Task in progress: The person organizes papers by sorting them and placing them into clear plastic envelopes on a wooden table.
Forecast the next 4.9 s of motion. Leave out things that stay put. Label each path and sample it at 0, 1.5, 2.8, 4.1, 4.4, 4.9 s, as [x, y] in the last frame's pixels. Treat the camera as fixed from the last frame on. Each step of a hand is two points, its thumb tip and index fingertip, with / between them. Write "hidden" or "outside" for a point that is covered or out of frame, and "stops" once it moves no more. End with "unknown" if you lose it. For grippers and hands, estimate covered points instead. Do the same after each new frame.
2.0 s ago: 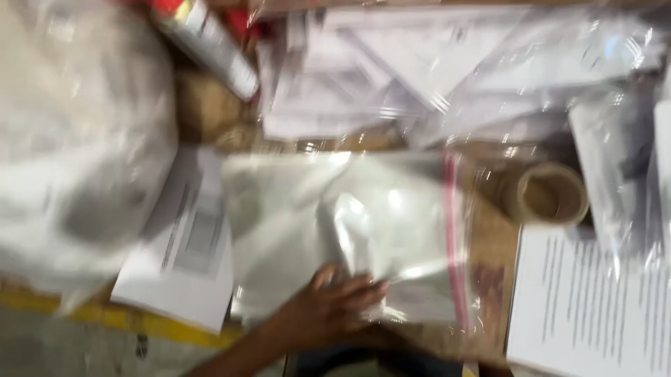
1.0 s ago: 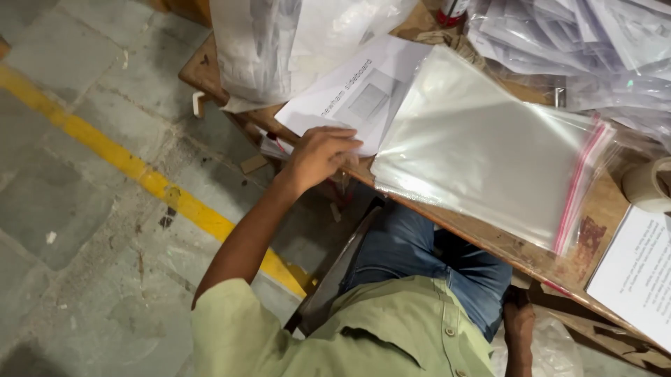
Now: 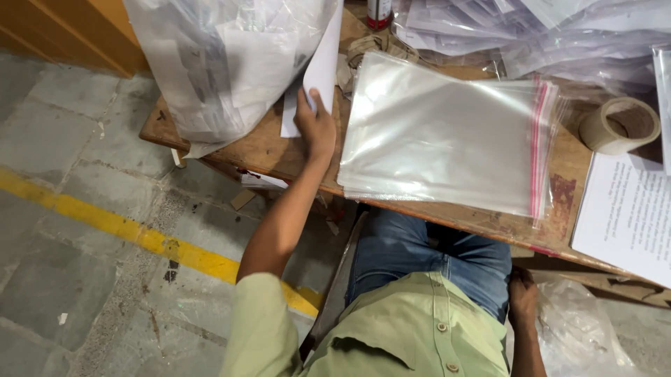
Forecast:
white sideboard instruction sheet: [318, 73] [388, 73] stops
stack of clear plastic envelopes: [446, 136] [409, 142] [430, 136] stops
clear plastic envelope with pink strip: hidden [396, 141] [467, 154] [456, 155] stops
Taylors printed sheet: [629, 218] [629, 218] outside [669, 226] [660, 214] [634, 243]
left hand: [314, 88]/[312, 84] [353, 122]/[330, 86] [494, 231]/[502, 206] [582, 250]/[611, 241] [590, 238]/[604, 228] [547, 248]/[560, 258]
right hand: [514, 274]/[508, 268] [521, 280]/[527, 268] outside outside outside outside

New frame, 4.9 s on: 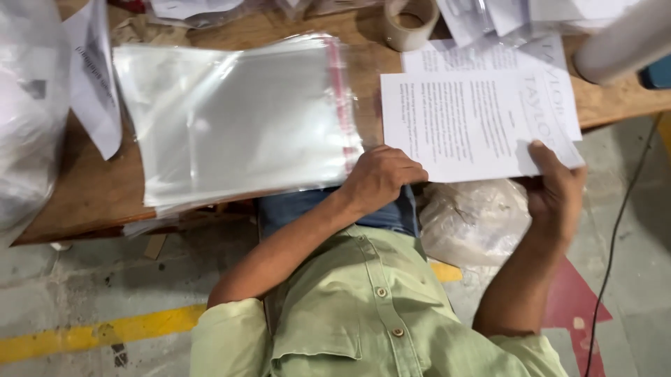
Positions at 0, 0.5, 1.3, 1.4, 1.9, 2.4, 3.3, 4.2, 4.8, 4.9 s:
clear plastic envelope with pink strip: [281, 115] [270, 112] [277, 108] [278, 108] [278, 108] [287, 106] [293, 107] [271, 106] [296, 99] [293, 101]
Taylors printed sheet: [474, 126] [537, 112] [492, 99] [487, 94] [445, 122] [391, 118] [393, 112] [349, 107] [291, 98] [286, 97]
left hand: [408, 167]/[422, 171] [379, 121]/[353, 96] [347, 99]/[344, 100] [347, 99]/[343, 100] [351, 99]/[347, 100] [358, 106]/[355, 106] [366, 107]/[362, 106] [374, 115]/[367, 109] [374, 122]/[368, 116] [376, 120]/[371, 115]
right hand: [541, 140]/[541, 119] [576, 166]/[577, 158] [542, 144]/[547, 131] [536, 141]/[542, 129] [508, 162]/[511, 149] [472, 143]/[459, 141] [472, 139]/[465, 130] [398, 147]/[394, 135] [372, 139]/[359, 129] [366, 138]/[353, 129]

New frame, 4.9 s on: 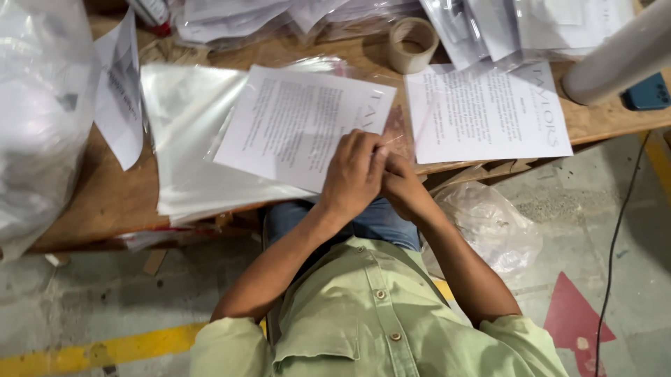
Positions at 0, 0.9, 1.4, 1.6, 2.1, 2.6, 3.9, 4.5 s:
clear plastic envelope with pink strip: [315, 131] [326, 128] [315, 113] [311, 105] stops
Taylors printed sheet: [306, 129] [322, 124] [312, 109] [309, 107] stops
left hand: [385, 150]/[381, 145] [337, 165]/[349, 137] [301, 138]/[302, 134] [307, 143]/[328, 134] [317, 145]/[334, 130] [319, 145]/[335, 125] [319, 145]/[333, 124] [320, 142]/[323, 119]
right hand: [375, 167]/[363, 159] [385, 154]/[374, 156] [550, 137]/[584, 138] [539, 137]/[570, 142] [557, 135]/[580, 126] [535, 150]/[591, 110] [538, 140]/[589, 120] [547, 137]/[554, 141]

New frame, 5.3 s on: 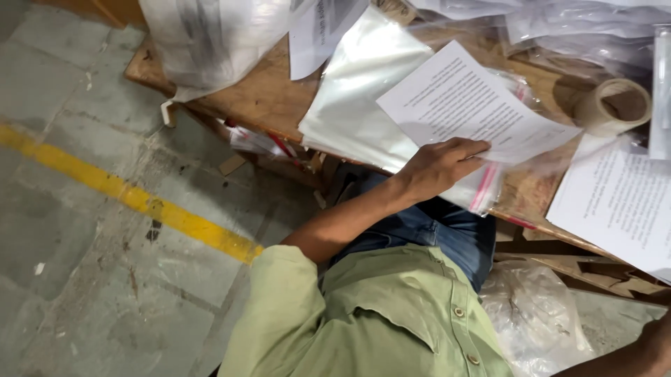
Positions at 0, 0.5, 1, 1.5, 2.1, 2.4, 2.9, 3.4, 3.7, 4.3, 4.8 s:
clear plastic envelope with pink strip: [477, 113] [546, 108] [531, 129] [482, 113] [335, 50] [329, 56] [385, 80] stops
Taylors printed sheet: [472, 110] [539, 108] [532, 126] [482, 109] [336, 48] [330, 54] [382, 80] stops
Taylors printed sheet: [619, 204] [619, 204] [619, 204] [619, 204] [619, 204] [619, 204] [619, 204] [646, 239] [643, 238] [660, 241] [663, 235]
left hand: [466, 164]/[483, 156] [481, 158]/[509, 127] [498, 233]/[524, 217] [313, 84]/[306, 58] [254, 99]/[256, 84] [286, 115]/[280, 99] [472, 204]/[478, 183] [510, 198]/[508, 161] [512, 202]/[504, 161] [511, 198]/[501, 159] [513, 197]/[500, 158]

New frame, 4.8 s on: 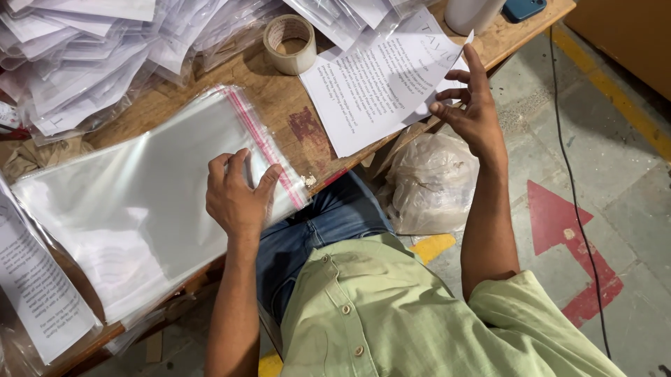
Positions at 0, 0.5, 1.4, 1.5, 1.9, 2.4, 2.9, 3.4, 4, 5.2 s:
Taylors printed sheet: [383, 84] [388, 86] [393, 94] [397, 95] [401, 111] [433, 118] [359, 102] [341, 139] [237, 180] [211, 168]
clear plastic envelope with pink strip: [168, 199] [168, 199] [168, 199] [168, 199] [179, 198] [187, 201] [189, 195] [187, 193] [191, 196] [198, 182]
left hand: [283, 170]/[244, 155] [283, 171]/[245, 156] [283, 172]/[249, 157] [278, 173]/[247, 159] [256, 167]/[248, 165] [251, 170]/[246, 173] [251, 178]/[232, 156] [251, 171]/[246, 157] [276, 171]/[271, 158] [303, 178]/[299, 159]
right hand: [428, 109]/[472, 48] [432, 96]/[489, 48] [462, 83]/[480, 57] [460, 97]/[473, 69] [463, 133]/[464, 124] [485, 135]/[482, 127] [422, 119]/[425, 124] [399, 146]/[394, 133] [303, 178]/[295, 181] [305, 179]/[294, 176]

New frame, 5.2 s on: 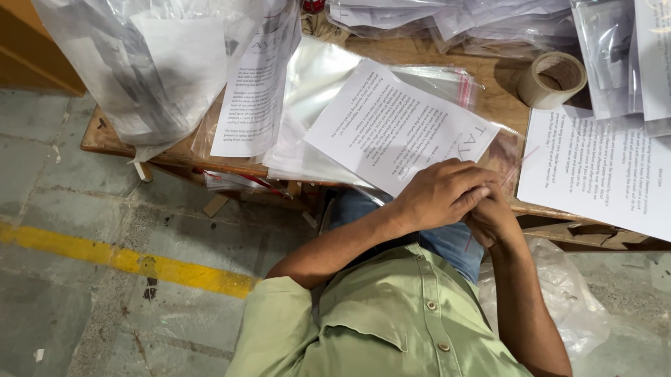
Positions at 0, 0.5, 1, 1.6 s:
Taylors printed sheet: [402, 131] [404, 119] [314, 43] [277, 86]
clear plastic envelope with pink strip: [407, 134] [400, 125] [312, 45] [276, 91]
left hand: [483, 193]/[494, 177] [434, 193]/[459, 185] [315, 146]/[300, 102] [242, 174]/[222, 136]
right hand: [464, 195]/[456, 186] [464, 183]/[461, 155] [318, 120]/[338, 88] [249, 145]/[247, 151]

